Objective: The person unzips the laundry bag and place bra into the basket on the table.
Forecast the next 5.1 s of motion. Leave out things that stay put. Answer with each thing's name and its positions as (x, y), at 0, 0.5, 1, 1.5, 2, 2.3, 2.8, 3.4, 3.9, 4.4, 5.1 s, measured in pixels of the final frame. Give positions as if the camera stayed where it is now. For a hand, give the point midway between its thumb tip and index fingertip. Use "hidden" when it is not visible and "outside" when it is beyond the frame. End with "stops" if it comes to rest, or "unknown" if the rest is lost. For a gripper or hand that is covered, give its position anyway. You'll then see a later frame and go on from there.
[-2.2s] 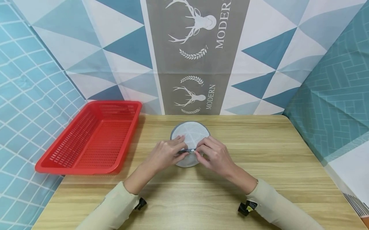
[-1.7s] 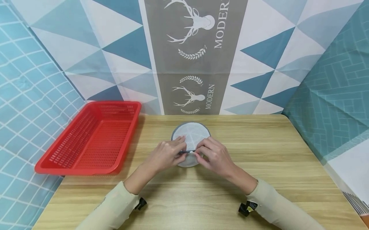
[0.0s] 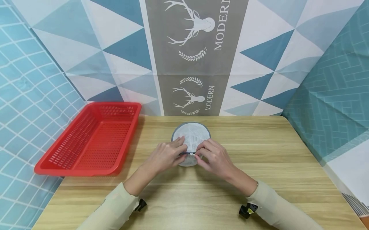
left hand: (180, 155) (179, 154) (184, 153) (181, 153) (183, 152) (181, 153) (181, 153) (172, 132) (174, 135) (171, 139) (172, 130)

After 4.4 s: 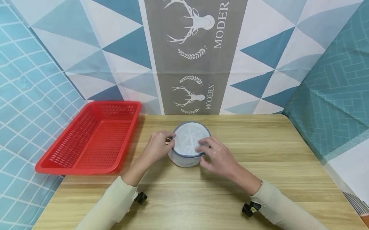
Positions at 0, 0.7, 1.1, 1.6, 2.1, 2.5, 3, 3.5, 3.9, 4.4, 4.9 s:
left hand: (171, 138) (172, 129) (173, 133) (173, 140) (174, 135) (175, 135) (172, 139) (173, 138) (175, 131) (171, 139) (169, 136)
right hand: (196, 155) (190, 157) (190, 159) (201, 157) (193, 159) (190, 161) (198, 157) (197, 155) (191, 159) (199, 158) (199, 155)

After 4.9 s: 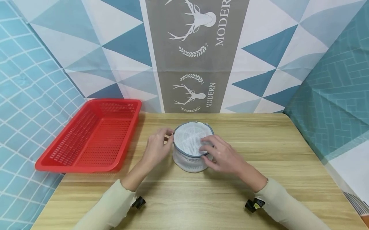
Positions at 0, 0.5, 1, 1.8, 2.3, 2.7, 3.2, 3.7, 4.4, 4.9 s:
left hand: (170, 134) (173, 132) (171, 138) (172, 142) (173, 148) (171, 148) (172, 143) (174, 147) stops
right hand: (199, 154) (190, 158) (198, 156) (191, 148) (190, 148) (196, 144) (194, 145) (189, 148) (191, 146) (196, 125)

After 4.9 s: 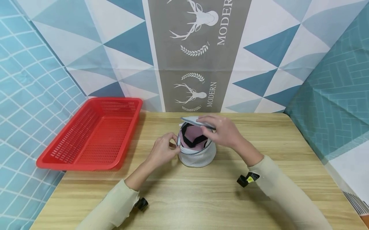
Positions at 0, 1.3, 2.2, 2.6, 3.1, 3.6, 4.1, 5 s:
left hand: (174, 147) (175, 147) (173, 149) (173, 147) (168, 141) (170, 131) (181, 128) (185, 134)
right hand: (197, 124) (205, 90) (204, 112) (205, 110) (211, 111) (212, 113) (207, 120) (206, 132)

